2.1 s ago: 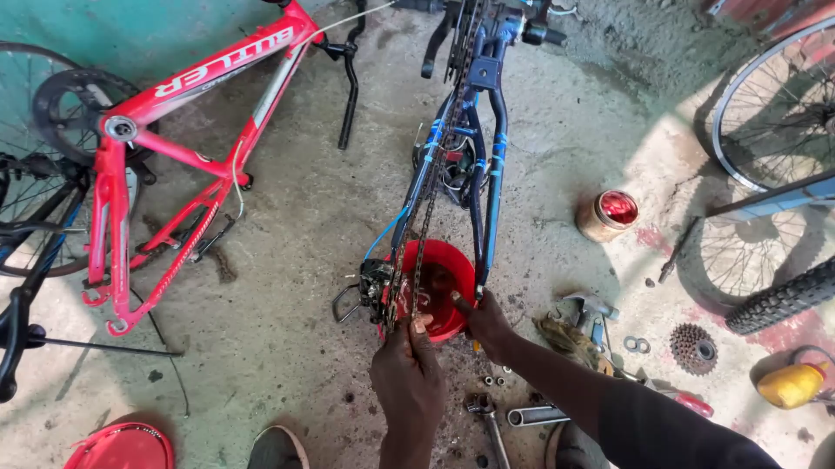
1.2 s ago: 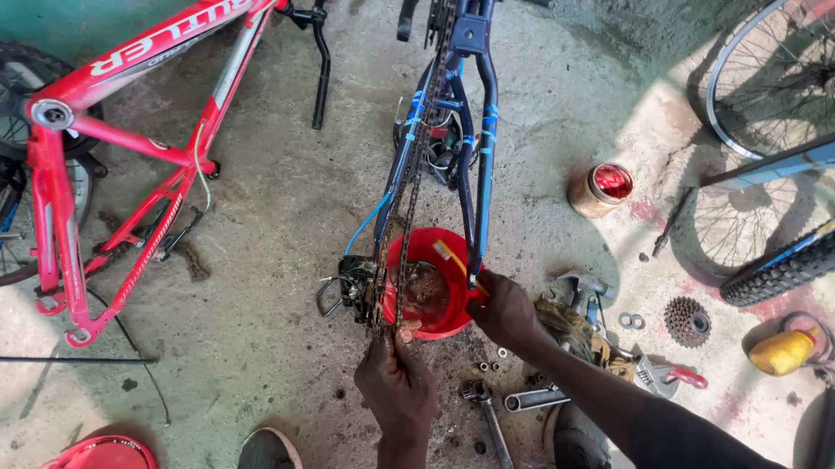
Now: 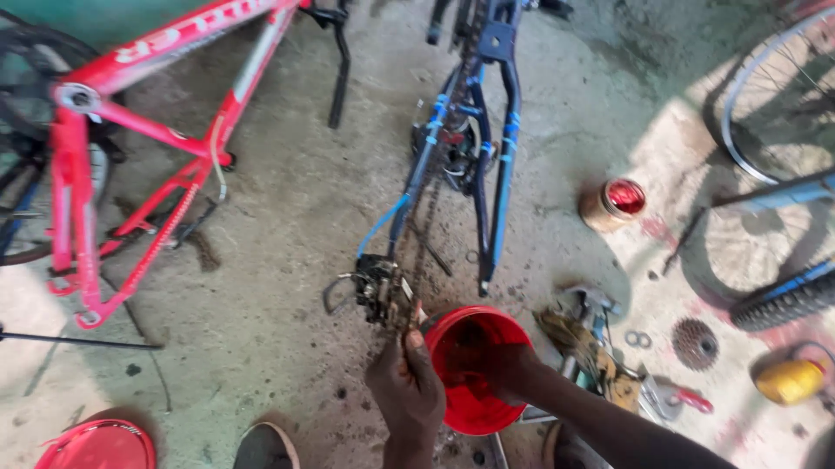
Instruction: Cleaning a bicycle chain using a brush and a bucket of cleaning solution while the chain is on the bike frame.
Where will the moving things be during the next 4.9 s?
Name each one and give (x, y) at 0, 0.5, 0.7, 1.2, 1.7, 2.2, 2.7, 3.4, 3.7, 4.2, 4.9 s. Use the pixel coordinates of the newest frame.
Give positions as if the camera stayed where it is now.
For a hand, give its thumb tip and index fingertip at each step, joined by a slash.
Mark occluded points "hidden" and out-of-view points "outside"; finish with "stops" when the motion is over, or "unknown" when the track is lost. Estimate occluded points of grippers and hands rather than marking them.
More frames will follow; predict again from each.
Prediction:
yellow toothbrush: hidden (476, 307) (451, 306) (476, 291) (451, 291) (450, 305) (474, 248) (503, 309) (529, 335) (525, 323) (518, 331)
red bucket: (478, 369) (470, 351) (470, 351) (470, 351) (470, 351) (470, 351) (470, 351) (436, 309) (467, 338) (459, 319) (451, 316)
bicycle chain: (428, 208) (449, 202) (443, 198) (450, 196) (442, 196) (446, 194) (469, 195) (467, 183) (461, 185) (458, 176) (469, 180)
left hand: (418, 339)/(421, 318) (425, 334)/(425, 294) (428, 336)/(447, 320) (425, 332)/(427, 294) (426, 319)/(443, 303) (427, 315)/(449, 315) (441, 316)/(456, 303) (441, 320)/(448, 310) (432, 317)/(437, 309) (438, 321)/(439, 306) (445, 319)/(450, 311)
right hand: (464, 355)/(458, 356) (514, 332)/(485, 301) (497, 329)/(478, 314) (513, 315)/(495, 290) (485, 305)/(470, 285) (483, 319)/(468, 293) (514, 266)/(517, 277) (491, 347)/(508, 345) (509, 364)/(519, 358) (482, 342)/(513, 349) (488, 357)/(508, 352)

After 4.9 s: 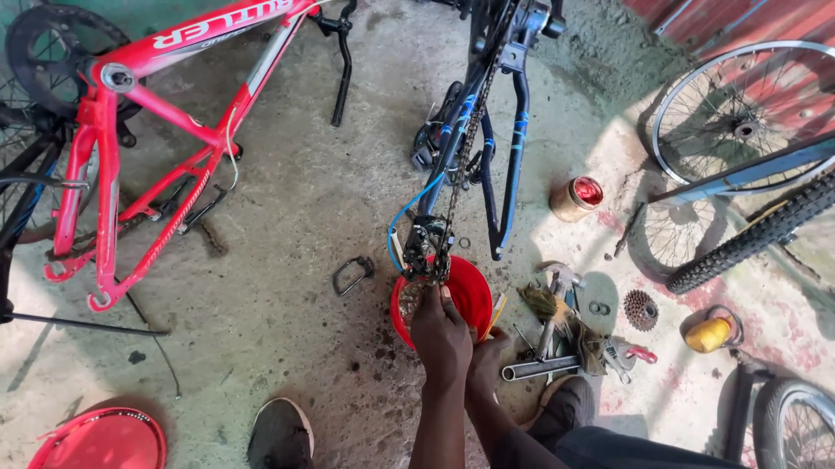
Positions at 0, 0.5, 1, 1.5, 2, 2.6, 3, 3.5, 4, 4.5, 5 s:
yellow toothbrush: (494, 315) (499, 322) (484, 305) hidden hidden (469, 276) (480, 236) (469, 250) (478, 223) (458, 276) (457, 282)
bicycle chain: (461, 176) (448, 176) (447, 185) (455, 189) (451, 186) (466, 191) (466, 190) (471, 191) (470, 202) (450, 194) (447, 185)
left hand: (446, 300)/(448, 293) (454, 297)/(458, 296) (438, 292)/(446, 297) (435, 293)/(434, 294) (443, 299)/(444, 291) (448, 295)/(455, 296) (444, 298)/(455, 299) (447, 295)/(452, 289) (445, 300)/(456, 301) (437, 295)/(448, 307) (429, 295)/(425, 279)
right hand: (471, 341)/(486, 337) (467, 395)/(475, 387) (479, 335)/(476, 327) (459, 298)/(457, 278) (454, 309)/(453, 308) (499, 293)/(485, 285) (508, 254)/(506, 256) (502, 261)/(503, 255) (507, 228)/(518, 225) (481, 292)/(486, 292) (470, 298)/(467, 302)

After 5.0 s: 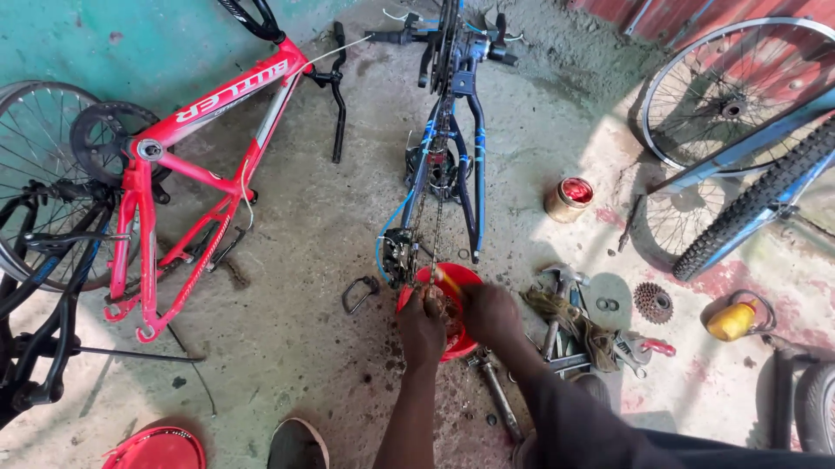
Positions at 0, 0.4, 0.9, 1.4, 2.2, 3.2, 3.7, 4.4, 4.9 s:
yellow toothbrush: (450, 283) (451, 262) (452, 276) (445, 291) (461, 228) (448, 211) (443, 231) (459, 234) (424, 288)
bicycle chain: (437, 198) (437, 200) (439, 196) (433, 201) (427, 212) (434, 206) (429, 204) (439, 200) (431, 199)
left hand: (426, 295)/(424, 282) (427, 294)/(436, 281) (426, 290)/(430, 279) (420, 290)/(431, 288) (416, 300)/(423, 291) (428, 319)/(438, 325) (413, 304)/(404, 292) (412, 285)/(402, 283) (370, 276)/(398, 298)
right hand: (462, 297)/(462, 301) (471, 264)/(457, 269) (474, 276)/(461, 279) (466, 288)/(458, 296) (477, 255)/(471, 241) (437, 234)/(428, 236) (435, 258)/(432, 273) (447, 266)/(438, 280) (403, 315)/(391, 304)

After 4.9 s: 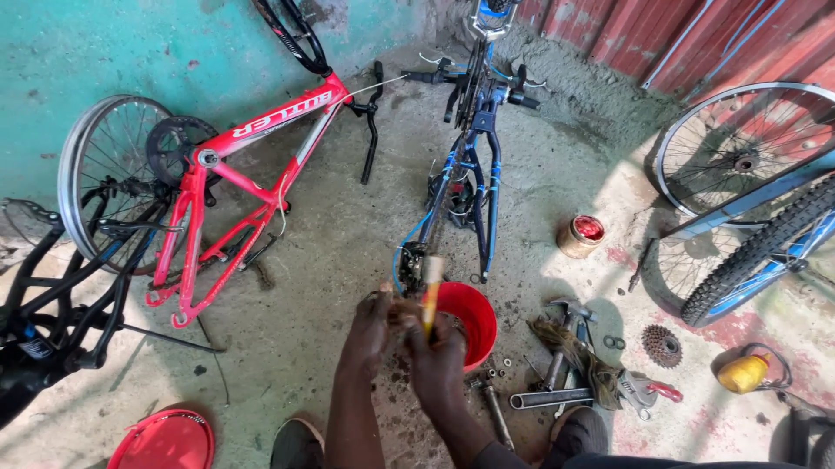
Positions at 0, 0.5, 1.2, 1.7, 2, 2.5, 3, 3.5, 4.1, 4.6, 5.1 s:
yellow toothbrush: (429, 300) (468, 302) (471, 305) (474, 307) (476, 309) (431, 312) (443, 310) (435, 332) (433, 333) (449, 315) (445, 295)
red bucket: (457, 326) (457, 326) (475, 355) (424, 346) stops
bicycle chain: (440, 221) (432, 235) (433, 240) (433, 238) (440, 235) (430, 241) (433, 239) (435, 246) (431, 242) (441, 251) (430, 243)
left hand: (382, 287)/(405, 311) (417, 327)/(429, 319) (415, 321)/(424, 317) (418, 328)/(427, 326) (421, 326)/(427, 318) (408, 324)/(416, 316) (424, 325)/(440, 318) (426, 344)/(440, 344) (415, 345)/(430, 353) (429, 355)/(433, 344) (417, 350)/(426, 349)
right hand: (409, 323)/(398, 313) (467, 319)/(467, 337) (472, 372)/(482, 357) (440, 350)/(438, 355) (502, 327)/(498, 320) (475, 313)/(462, 337) (480, 319)/(466, 319) (470, 343)/(463, 344) (469, 345)/(456, 333) (496, 317)/(468, 304) (495, 313)/(463, 290)

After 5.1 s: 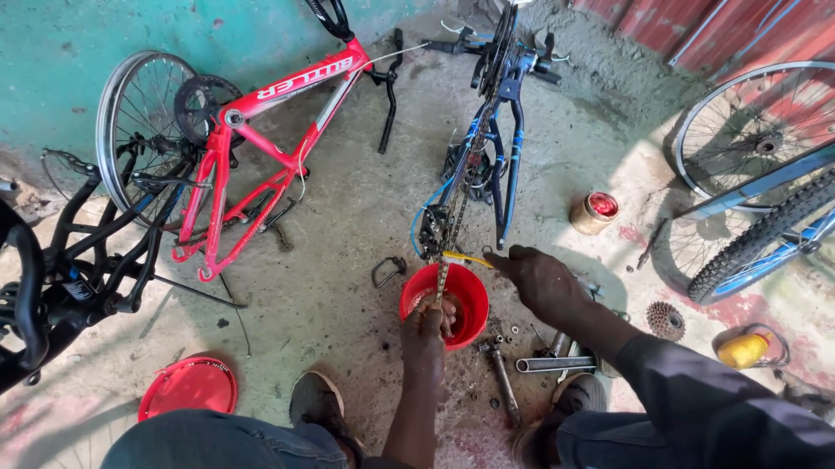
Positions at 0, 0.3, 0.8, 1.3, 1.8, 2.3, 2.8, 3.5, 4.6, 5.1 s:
yellow toothbrush: (470, 259) (463, 277) (475, 273) (462, 307) (470, 263) (461, 291) (487, 241) (465, 282) hidden hidden
red bucket: (445, 305) (445, 305) (445, 305) (445, 305) (445, 305) (445, 305) (445, 305) (445, 305) (445, 305) (475, 351)
bicycle chain: (458, 208) (459, 210) (460, 212) (459, 213) (457, 215) (458, 213) (468, 204) (468, 186) (463, 214) (466, 209)
left hand: (439, 311)/(448, 310) (430, 308)/(439, 318) (435, 301)/(449, 322) (416, 302)/(442, 311) (404, 302)/(429, 298) (410, 302)/(428, 302) (437, 292)/(441, 274) (434, 276)/(449, 282) (436, 295)/(449, 297) (443, 298)/(448, 289)
right hand: (518, 280)/(488, 256) (507, 283)/(477, 271) (498, 281)/(486, 277) (487, 313)/(478, 314) (496, 282)/(482, 271) (495, 307)/(477, 305) (511, 262)/(498, 250) (489, 295)/(477, 296) (466, 336)/(468, 326) (467, 351)/(469, 347)

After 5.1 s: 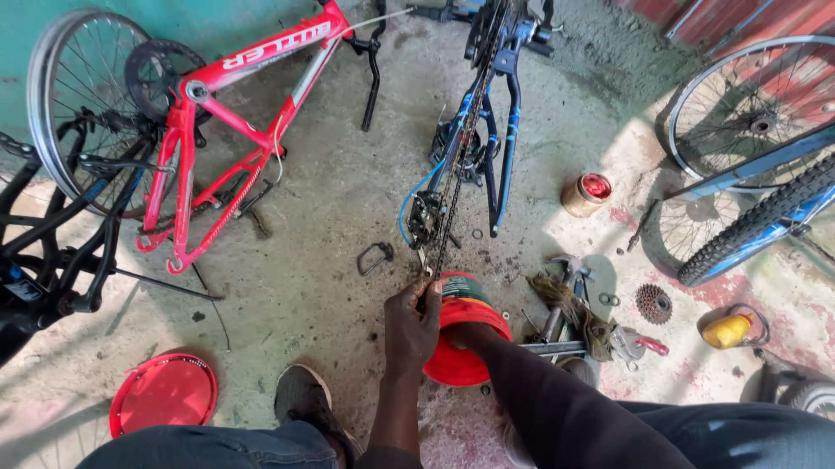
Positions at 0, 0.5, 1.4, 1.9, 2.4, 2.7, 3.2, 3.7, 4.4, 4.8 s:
yellow toothbrush: hidden (442, 304) (465, 255) (454, 270) (440, 284) (446, 285) (439, 289) (447, 290) (453, 283) (441, 318)
red bucket: (462, 334) (412, 308) stops
bicycle chain: (453, 189) (452, 185) (450, 202) (449, 204) (441, 199) (448, 201) (440, 203) (437, 201) (447, 204) (454, 207)
left hand: (430, 285)/(435, 275) (423, 285)/(438, 277) (420, 306)/(441, 282) (378, 279)/(425, 278) (396, 291)/(412, 277) (424, 302)/(397, 274) (364, 290)/(402, 279) (359, 282)/(422, 279) (369, 274)/(432, 283) (379, 272)/(437, 283)
right hand: (452, 332)/(454, 327) (454, 306)/(449, 305) (495, 262)/(497, 269) (486, 276)/(486, 280) (484, 274)/(482, 265) (483, 275)/(478, 278) (475, 282)/(480, 288) (458, 270)/(489, 288) (458, 272)/(488, 272) (451, 288)/(482, 283)

